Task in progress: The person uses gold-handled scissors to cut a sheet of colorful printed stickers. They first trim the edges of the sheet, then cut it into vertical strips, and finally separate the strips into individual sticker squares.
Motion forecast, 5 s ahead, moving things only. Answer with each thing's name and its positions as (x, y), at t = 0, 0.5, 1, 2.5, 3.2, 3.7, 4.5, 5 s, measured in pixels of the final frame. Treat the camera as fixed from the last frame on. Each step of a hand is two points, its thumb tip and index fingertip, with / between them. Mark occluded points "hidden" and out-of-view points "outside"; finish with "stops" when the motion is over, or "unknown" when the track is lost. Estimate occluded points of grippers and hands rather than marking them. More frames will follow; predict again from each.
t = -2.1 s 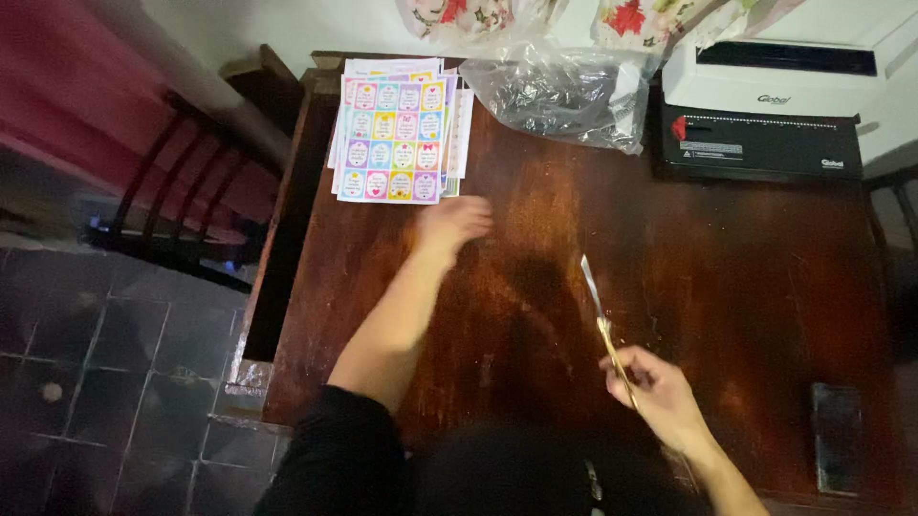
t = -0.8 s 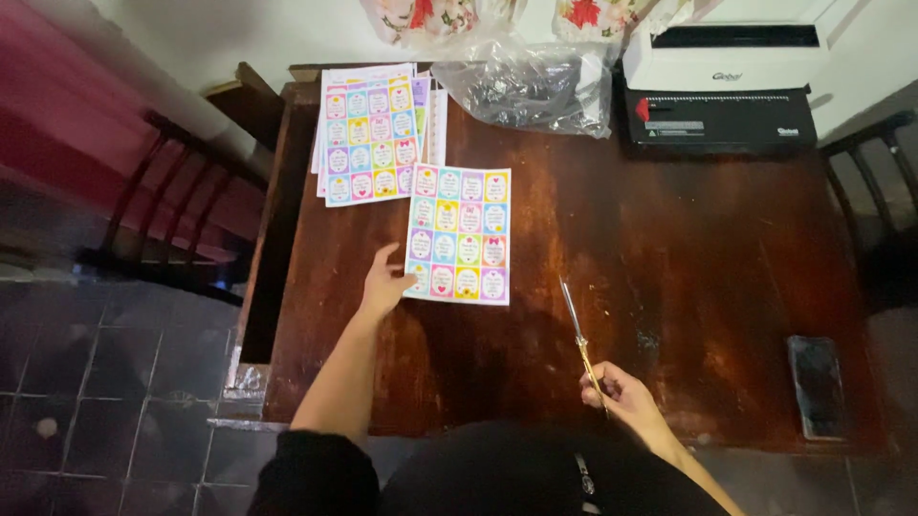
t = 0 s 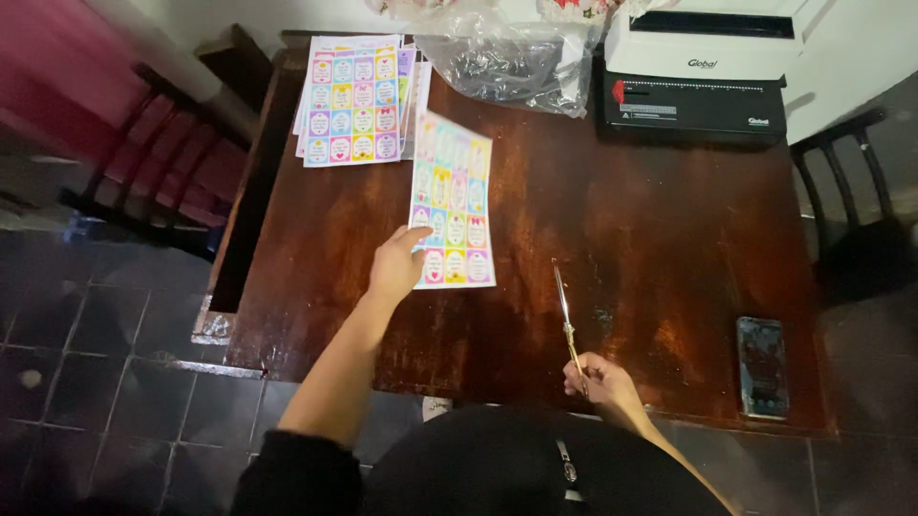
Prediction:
colorful sticker sheet: (452, 205) (453, 180) (461, 186) (462, 189) (459, 187) (461, 186) (472, 208) (477, 205)
left hand: (420, 254)/(428, 231) (421, 260)/(412, 219) (426, 266)/(419, 224) (425, 268)/(419, 223) (424, 266)/(418, 222) (423, 265)/(417, 222) (425, 281)/(424, 236) (429, 281)/(427, 239)
right hand: (570, 373)/(567, 376) (578, 397)/(576, 389) (568, 406)/(565, 395) (570, 406)/(563, 395) (564, 401)/(563, 395) (560, 397)/(565, 396) (560, 382)/(559, 377) (556, 374)/(561, 377)

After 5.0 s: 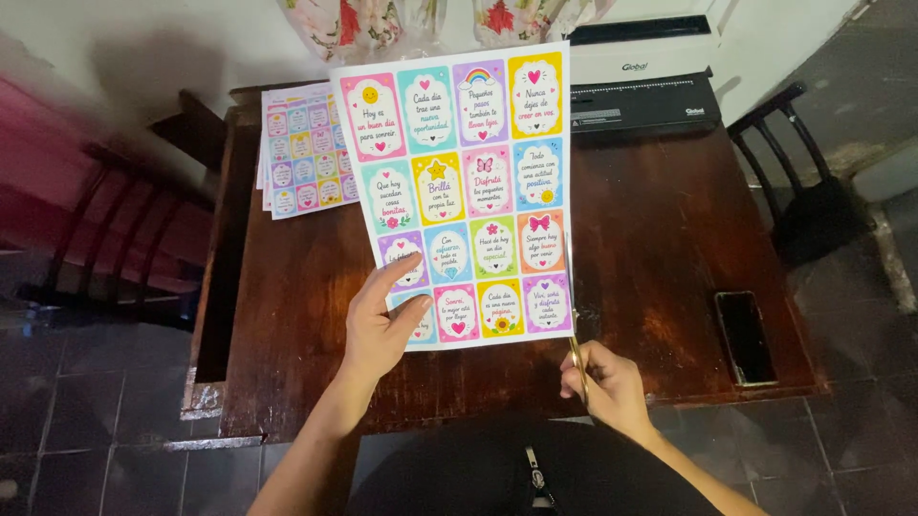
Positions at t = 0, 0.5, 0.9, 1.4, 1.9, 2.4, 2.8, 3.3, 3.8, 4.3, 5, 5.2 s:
gold-handled scissors: (574, 327) (571, 331) (579, 301) (580, 301) (572, 302) (570, 281) (567, 280) (580, 261) (583, 260) (592, 253) (602, 245) (601, 245)
colorful sticker sheet: (465, 218) (461, 221) (479, 240) (479, 239) (471, 242) (470, 252) (469, 251) (479, 265) (481, 263) (489, 271) (495, 274) (496, 274)
left hand: (427, 301)/(419, 260) (423, 301)/(415, 261) (432, 317)/(428, 273) (433, 315)/(428, 272) (428, 317)/(422, 276) (425, 328)/(420, 286) (423, 326)/(419, 285) (429, 336)/(427, 295) (432, 334)/(430, 292) (437, 340)/(436, 299) stops
right hand: (563, 370)/(568, 372) (560, 370)/(565, 373) (572, 354)/(564, 356) (565, 349)/(564, 354) (558, 347)/(563, 356) (555, 324)/(562, 335) (552, 324)/(567, 339) (563, 305)/(568, 321) (564, 308)/(573, 320) (574, 299)/(578, 314) (579, 291)/(584, 308) (580, 292)/(584, 307)

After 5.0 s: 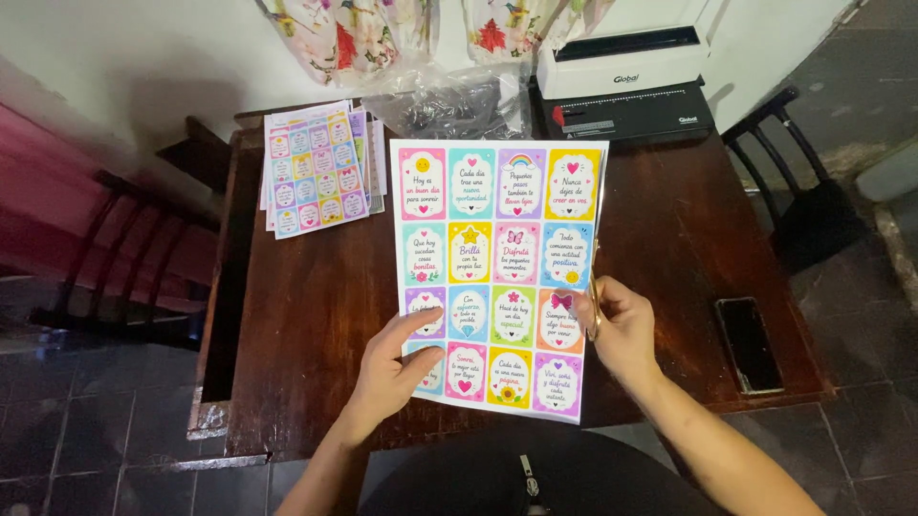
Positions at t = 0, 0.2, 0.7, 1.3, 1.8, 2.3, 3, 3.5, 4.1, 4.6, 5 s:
gold-handled scissors: (595, 251) (594, 250) (637, 239) (643, 299) (586, 281) (606, 177) (613, 248) (596, 337) (589, 339) stops
colorful sticker sheet: (491, 284) (491, 283) (525, 275) (496, 237) (389, 202) (439, 257) (411, 252) (440, 240) (432, 246) (427, 249) (421, 247)
left hand: (440, 352)/(439, 311) (439, 352)/(438, 311) (466, 338)/(468, 297) (456, 311)/(450, 270) (394, 305)/(364, 270) (317, 306)/(310, 282) (338, 317)/(330, 290) (366, 301)/(355, 274) (357, 308)/(346, 281) (352, 312)/(342, 285) (349, 311)/(340, 283)
right hand: (574, 297)/(581, 314) (575, 298)/(582, 313) (612, 285)/(614, 303) (635, 350)/(625, 354) (559, 337)/(551, 320) (576, 261)/(578, 238) (612, 305)/(603, 306) (598, 401)/(590, 391) (591, 399)/(587, 394) (587, 401)/(583, 396) (581, 401)/(582, 399)

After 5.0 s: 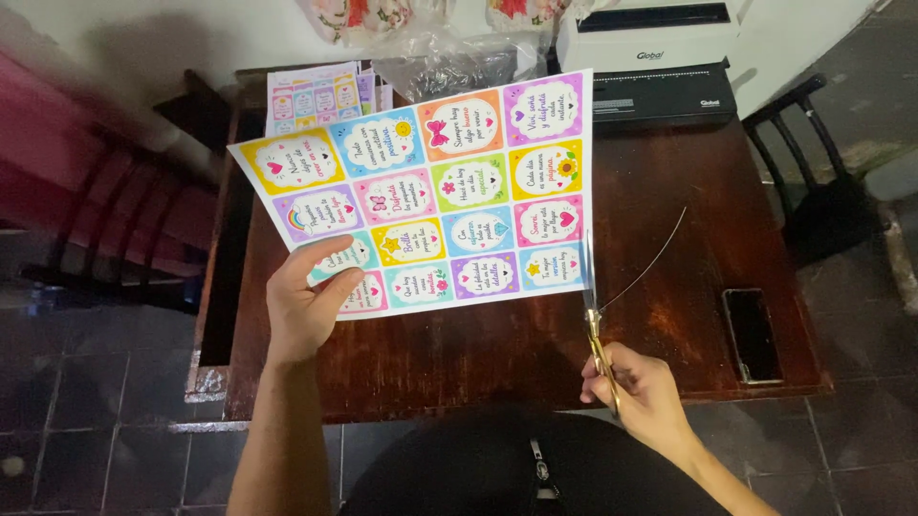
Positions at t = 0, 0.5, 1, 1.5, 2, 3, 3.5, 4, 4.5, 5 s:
gold-handled scissors: (592, 318) (586, 317) (586, 313) (585, 307) (580, 303) (580, 260) (582, 262) (579, 262) (579, 261) (608, 261)
colorful sticker sheet: (436, 214) (434, 213) (440, 222) (440, 230) (438, 229) (455, 236) (455, 245) (448, 245) (449, 246) (476, 253)
left hand: (358, 274)/(350, 245) (355, 272)/(345, 243) (355, 276)/(349, 246) (358, 282)/(353, 253) (357, 284)/(355, 255) (375, 280)/(374, 252) (377, 290)/(376, 263) (372, 290)/(372, 262) (374, 290)/(374, 263) (396, 289)/(398, 262)
right hand: (588, 381)/(588, 379) (579, 375)/(584, 379) (578, 365)/(578, 366) (571, 348)/(571, 353) (564, 346)/(568, 352) (575, 293)/(554, 282) (570, 304)/(564, 307) (563, 305)/(563, 314) (563, 305)/(564, 318) (586, 304)/(588, 314)

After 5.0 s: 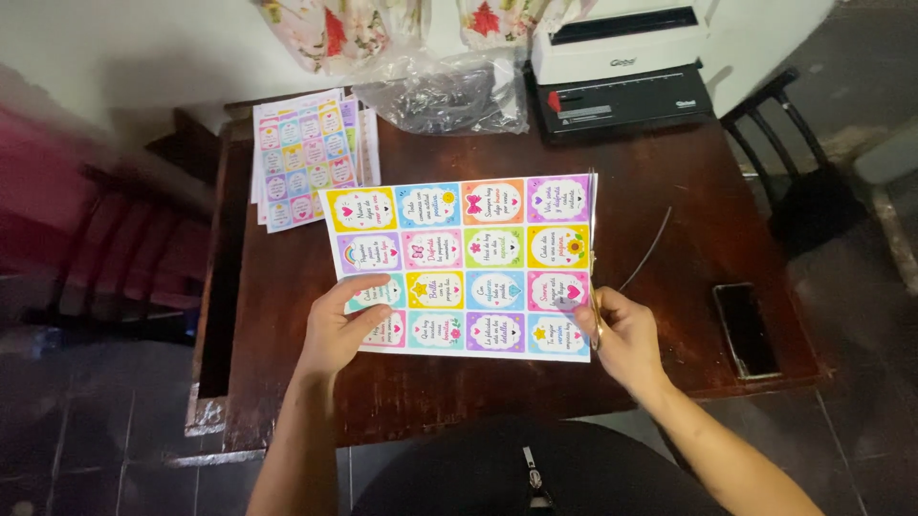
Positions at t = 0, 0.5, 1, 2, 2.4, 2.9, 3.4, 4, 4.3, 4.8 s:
gold-handled scissors: (592, 265) (677, 252) (628, 226) (542, 333) (539, 329) (545, 328) stops
colorful sticker sheet: (463, 268) (551, 242) (467, 246) (360, 207) (388, 202) (403, 200) (405, 200) (400, 200) stops
left hand: (388, 310)/(387, 284) (473, 271)/(475, 244) (405, 312)/(394, 283) (354, 300)/(339, 267) (376, 296)/(362, 262) (387, 293)/(374, 259) stops
right hand: (575, 309)/(578, 319) (654, 288)/(657, 305) (588, 282)/(598, 281) (549, 386)/(551, 380) (546, 390)/(546, 380) (552, 390)/(552, 380) (554, 388)/(552, 381) (553, 389)/(554, 381) (547, 385)/(553, 382) (545, 381)/(554, 383)

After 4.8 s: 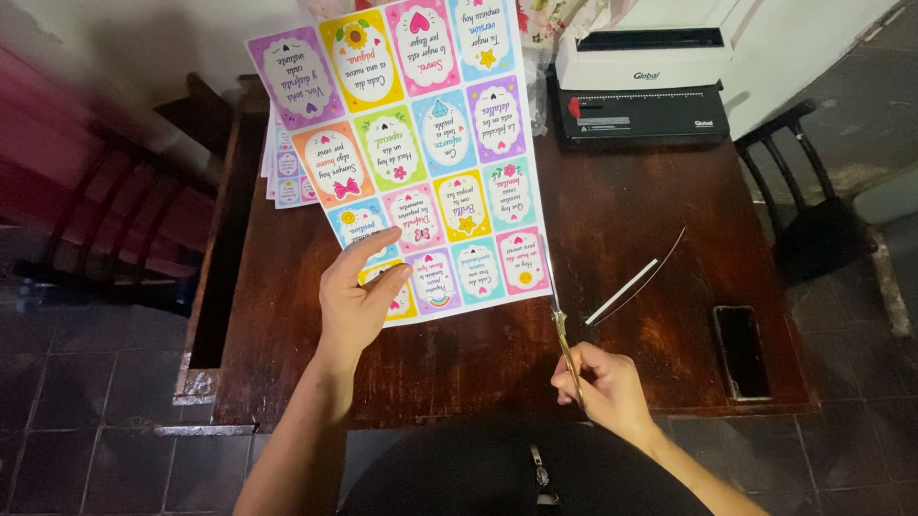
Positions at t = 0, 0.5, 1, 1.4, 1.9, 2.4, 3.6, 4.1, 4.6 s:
gold-handled scissors: (559, 321) (565, 321) (571, 319) (570, 317) (578, 298) (577, 295) (589, 277) (587, 278) (605, 263)
colorful sticker sheet: (429, 178) (452, 191) (463, 201) (462, 202) (479, 221) (481, 224) (495, 244) (495, 244) (508, 262)
left hand: (407, 270)/(396, 234) (419, 277)/(413, 240) (429, 285)/(425, 250) (429, 284)/(425, 249) (437, 297)/(436, 263) (440, 300)/(440, 266) (450, 315)/(453, 282) (449, 314)/(452, 282) (456, 326)/(462, 292)
right hand: (552, 376)/(560, 380) (557, 372)/(561, 373) (559, 367)/(564, 368) (557, 363)/(563, 367) (559, 345)/(552, 339) (560, 338)/(557, 340) (567, 325)/(567, 326) (561, 322)/(571, 334) (581, 310)/(579, 316)

